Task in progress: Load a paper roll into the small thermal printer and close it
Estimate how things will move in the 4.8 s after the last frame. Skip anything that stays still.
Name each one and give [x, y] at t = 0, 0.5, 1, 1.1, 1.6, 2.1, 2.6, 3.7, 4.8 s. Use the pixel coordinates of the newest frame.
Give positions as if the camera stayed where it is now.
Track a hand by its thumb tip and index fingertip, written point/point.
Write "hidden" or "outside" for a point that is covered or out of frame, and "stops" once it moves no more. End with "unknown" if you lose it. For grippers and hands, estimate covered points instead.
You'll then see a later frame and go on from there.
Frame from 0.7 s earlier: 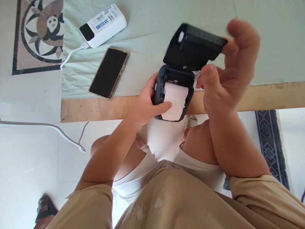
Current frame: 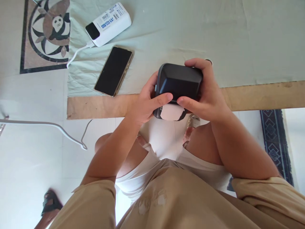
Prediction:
small black thermal printer: [177, 89] [178, 88] [172, 87] [177, 85] [180, 90] [176, 85] [172, 82] [177, 85] [179, 86]
white paper roll with narrow core: hidden hidden hidden [174, 94] [182, 91] [268, 70] [229, 65] hidden [233, 64]
white paper roll with wide black core: [202, 70] [202, 70] [202, 70] [202, 70] [202, 70] [202, 70] [202, 70] [218, 68] [180, 92]
left hand: [172, 94]/[172, 75] [160, 74]/[174, 74] [153, 72]/[168, 79] [158, 73]/[170, 75] [171, 82]/[178, 72] [158, 72]/[169, 72] [153, 72]/[167, 75] [164, 76]/[169, 71] [178, 96]/[171, 71]
right hand: [176, 102]/[183, 68] [180, 96]/[187, 65] [177, 100]/[189, 67] [192, 85]/[207, 65] [187, 94]/[185, 82] [273, 69]/[230, 58] [224, 73]/[234, 51] [199, 84]/[225, 39] [211, 76]/[224, 42]

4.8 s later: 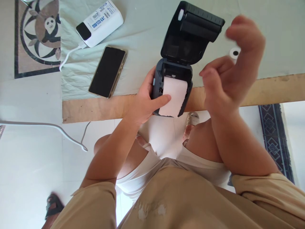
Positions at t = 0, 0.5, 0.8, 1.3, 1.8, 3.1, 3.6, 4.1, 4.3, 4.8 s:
small black thermal printer: [173, 84] [174, 80] [172, 82] [172, 86] [172, 85] [178, 79] [178, 85] [172, 82] [167, 80] [166, 80]
white paper roll with wide black core: [175, 90] [173, 93] hidden hidden hidden [178, 85] [180, 90] [213, 68] [227, 59] [200, 76]
left hand: [173, 95]/[165, 70] [171, 98]/[162, 67] [172, 99]/[161, 64] [168, 87]/[167, 77] [168, 86]/[167, 78] [160, 74]/[170, 75] [168, 78]/[174, 76] [153, 69]/[165, 77] [142, 69]/[160, 77] [143, 71]/[159, 73]
right hand: [205, 73]/[216, 36] [183, 89]/[187, 74] [181, 92]/[179, 78] [175, 99]/[176, 64] [174, 96]/[176, 65] [201, 70]/[213, 54] [182, 91]/[178, 79] unknown

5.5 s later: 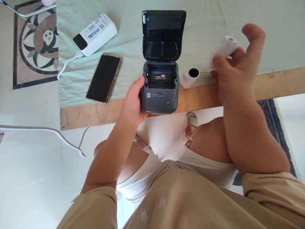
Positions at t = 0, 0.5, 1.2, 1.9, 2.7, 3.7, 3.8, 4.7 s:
white paper roll with narrow core: [224, 50] [184, 69] [163, 87] [163, 94] hidden hidden hidden hidden
left hand: [138, 74]/[154, 78] [155, 82]/[159, 78] [156, 86]/[156, 80] [165, 96]/[155, 73] [158, 86]/[157, 83] [159, 85]/[158, 83] [159, 85]/[157, 83] [142, 78]/[150, 87]
right hand: [216, 60]/[236, 30] [183, 84]/[189, 58] [161, 102]/[165, 105] [176, 88]/[175, 81] [167, 95]/[172, 64] [167, 94]/[172, 65] [167, 95]/[172, 64] [166, 100]/[171, 66]

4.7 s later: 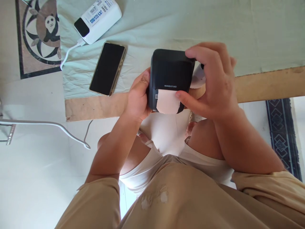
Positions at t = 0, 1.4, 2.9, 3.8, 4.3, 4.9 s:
small black thermal printer: [170, 79] [170, 76] [169, 76] [174, 84] [171, 78] [174, 79]
white paper roll with narrow core: hidden [261, 35] hidden [240, 49] stops
white paper roll with wide black core: [199, 74] [199, 74] hidden [182, 64] [172, 81] [174, 87]
left hand: [148, 69]/[156, 80] [145, 66]/[164, 71] [144, 68]/[161, 72] [166, 80]/[169, 68] [155, 70]/[164, 74] [171, 90]/[166, 72]
right hand: [174, 95]/[182, 56] [248, 38]/[238, 36] unknown

